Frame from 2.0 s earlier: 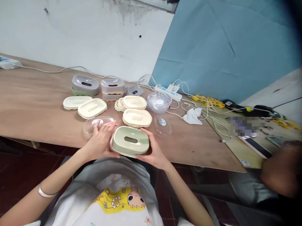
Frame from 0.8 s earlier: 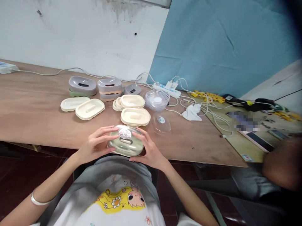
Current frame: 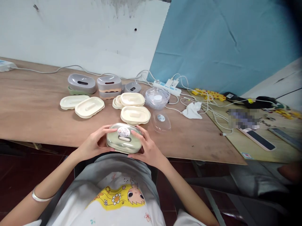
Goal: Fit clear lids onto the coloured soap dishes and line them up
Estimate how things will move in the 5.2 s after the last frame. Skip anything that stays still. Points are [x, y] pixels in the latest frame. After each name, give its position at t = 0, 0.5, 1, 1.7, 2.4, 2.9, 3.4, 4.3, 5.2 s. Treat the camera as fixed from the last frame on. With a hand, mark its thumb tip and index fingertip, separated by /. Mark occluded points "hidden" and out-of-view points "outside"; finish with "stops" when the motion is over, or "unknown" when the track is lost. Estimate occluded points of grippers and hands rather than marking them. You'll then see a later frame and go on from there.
green soap dish: [124, 140] [125, 139] [120, 141] [126, 138] [154, 149] [189, 127] [194, 129] stops
clear lid with sticker: [124, 136] [125, 136] [121, 138] [126, 136] [154, 147] [190, 126] [195, 127] stops
cream soap dish base: [135, 114] [135, 114] [135, 114] [135, 114] [135, 114] [135, 114] [133, 117] [126, 138] hidden
grey soap dish: [109, 82] [109, 82] [109, 82] [109, 82] [109, 82] [109, 82] [109, 82] [120, 116] [127, 142]
left hand: [114, 149]/[117, 130] [114, 149]/[116, 131] [118, 151]/[118, 127] [122, 149]/[125, 121] [121, 149]/[125, 125] [120, 148]/[125, 134] [117, 141]/[120, 139] [107, 123]/[112, 121] [116, 148]/[122, 147]
right hand: [129, 157]/[131, 130] [130, 153]/[131, 131] [129, 154]/[130, 132] [132, 153]/[135, 131] [162, 166]/[163, 144] [184, 129]/[195, 120] [138, 127]/[134, 126] [132, 151]/[156, 138] [153, 127]/[163, 116]

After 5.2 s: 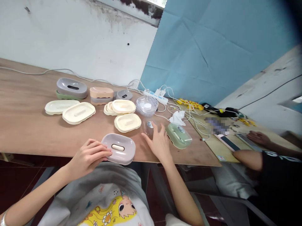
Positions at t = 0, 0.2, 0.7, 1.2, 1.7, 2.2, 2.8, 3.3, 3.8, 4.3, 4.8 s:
grey soap dish: [118, 149] [119, 152] [119, 150] [122, 150] [124, 148] [122, 149] [122, 148] [144, 136] [160, 133] stops
clear lid with sticker: [151, 128] [151, 128] [119, 147] [122, 147] [123, 146] [122, 147] [122, 146] [145, 134] [160, 131] stops
cream soap dish base: [127, 122] [127, 122] [127, 122] [127, 122] [127, 122] [127, 122] [127, 122] [127, 122] [127, 122] [128, 129] [121, 152]
pink soap dish: [101, 93] [101, 93] [101, 93] [101, 93] [101, 93] [101, 93] [101, 93] [101, 93] [101, 93] [104, 93] [118, 139]
left hand: [106, 156]/[113, 154] [107, 160]/[112, 158] [108, 157]/[108, 133] [109, 156]/[109, 134] [111, 156]/[111, 136] [110, 159]/[110, 135] [111, 158]/[114, 136] [110, 154]/[112, 137] [107, 115]/[109, 110] [99, 100]/[98, 97] [105, 146]/[113, 143]
right hand: [144, 133]/[152, 123] [147, 134]/[154, 128] [126, 164]/[120, 152] [132, 163]/[128, 152] [134, 160]/[132, 150] [135, 161]/[132, 153] [131, 165]/[129, 149] [148, 146]/[151, 136] [136, 136]/[136, 123] [128, 140]/[126, 139] [133, 151]/[136, 146]

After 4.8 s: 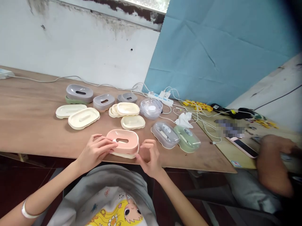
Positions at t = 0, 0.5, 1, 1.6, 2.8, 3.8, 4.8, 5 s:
pink soap dish: [122, 141] [123, 147] [122, 149] [122, 149] [118, 149] [150, 140] [171, 137] [171, 137]
clear lid with sticker: [151, 107] [151, 107] [151, 107] [126, 138] [117, 146] [149, 138] [171, 135] [171, 135]
cream soap dish base: [84, 118] [84, 118] [84, 118] [84, 118] [84, 118] [84, 118] [87, 121] [112, 138]
left hand: [110, 148]/[118, 146] [100, 140]/[105, 134] [97, 142]/[99, 136] [99, 147]/[101, 130] [110, 159]/[110, 139] [109, 155]/[112, 139] [85, 131]/[85, 131] [103, 146]/[104, 147]
right hand: [138, 154]/[140, 149] [128, 163]/[127, 157] [152, 112]/[150, 112] [151, 130]/[146, 132] [117, 167]/[117, 144] [148, 147]/[155, 135] [151, 115]/[147, 112] [151, 115]/[147, 111]

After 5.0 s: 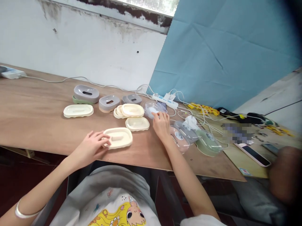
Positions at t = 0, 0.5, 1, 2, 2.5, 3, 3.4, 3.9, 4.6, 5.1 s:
grey soap dish: [109, 102] [110, 102] [120, 124] [119, 137] [118, 138] [117, 138] [144, 140] [165, 140] stops
clear lid with sticker: [155, 110] [158, 108] [160, 103] [119, 135] [118, 136] [117, 136] [145, 138] [167, 138] stops
pink soap dish: hidden hidden [103, 110] [103, 110] [103, 110] [103, 110] [103, 110] [103, 110] [105, 135] [125, 145]
clear lid with sticker: hidden hidden hidden [154, 111] [154, 111] [154, 111] [154, 111] [154, 111] [143, 114] [125, 141]
left hand: [109, 146]/[108, 147] [110, 109]/[106, 102] [107, 133]/[108, 126] [114, 145]/[115, 122] [113, 149]/[114, 122] [114, 149]/[114, 122] [116, 147]/[118, 129] [116, 139]/[117, 127] [101, 146]/[103, 138] [120, 156]/[125, 131]
right hand: [156, 117]/[152, 113] [158, 117]/[153, 113] [161, 117]/[161, 110] [125, 131]/[120, 125] [113, 138]/[114, 125] [112, 140]/[113, 126] [140, 141]/[150, 130] [154, 124]/[157, 115] [147, 118]/[151, 110] [129, 136]/[127, 130]

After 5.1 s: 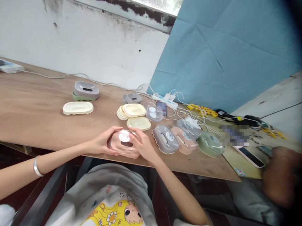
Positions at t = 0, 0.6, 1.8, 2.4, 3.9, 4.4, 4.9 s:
pink soap dish: [125, 144] [125, 143] [123, 139] [123, 138] [126, 140] [140, 133] [145, 137]
clear lid with sticker: [125, 140] [126, 141] [124, 137] [125, 135] [127, 138] [141, 131] [146, 135]
left hand: [119, 155]/[125, 130] [120, 154]/[124, 128] [120, 151]/[119, 121] [120, 151]/[121, 125] [121, 153]/[126, 125] [123, 140]/[123, 123] [128, 125]/[127, 116]
right hand: [130, 135]/[127, 129] [127, 145]/[127, 132] [122, 151]/[121, 129] [121, 153]/[121, 128] [126, 152]/[129, 128] [134, 134]/[146, 118] [149, 118]/[147, 114]

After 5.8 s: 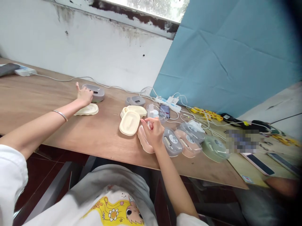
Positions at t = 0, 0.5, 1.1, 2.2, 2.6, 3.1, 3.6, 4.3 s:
cream soap dish base: [130, 123] [130, 123] hidden [123, 160] hidden hidden hidden hidden
grey soap dish: [93, 91] [122, 102] [127, 128] [124, 146] [122, 149] [117, 149] [121, 151] [121, 152]
clear lid with sticker: [156, 114] [158, 113] [160, 113] [150, 113] [126, 139] [117, 146] [121, 148] [122, 150]
left hand: [95, 94]/[93, 96] [123, 110]/[120, 108] [133, 134]/[130, 134] [112, 153]/[121, 152] [112, 157]/[117, 148] [114, 162]/[113, 131] [115, 161]/[118, 135] [116, 163]/[120, 135]
right hand: [143, 121]/[145, 122] [152, 119]/[149, 120] [154, 120]/[151, 120] [154, 119]/[156, 119] [136, 132]/[134, 127] [116, 163]/[122, 136] [125, 159]/[127, 141] [123, 171]/[123, 147]

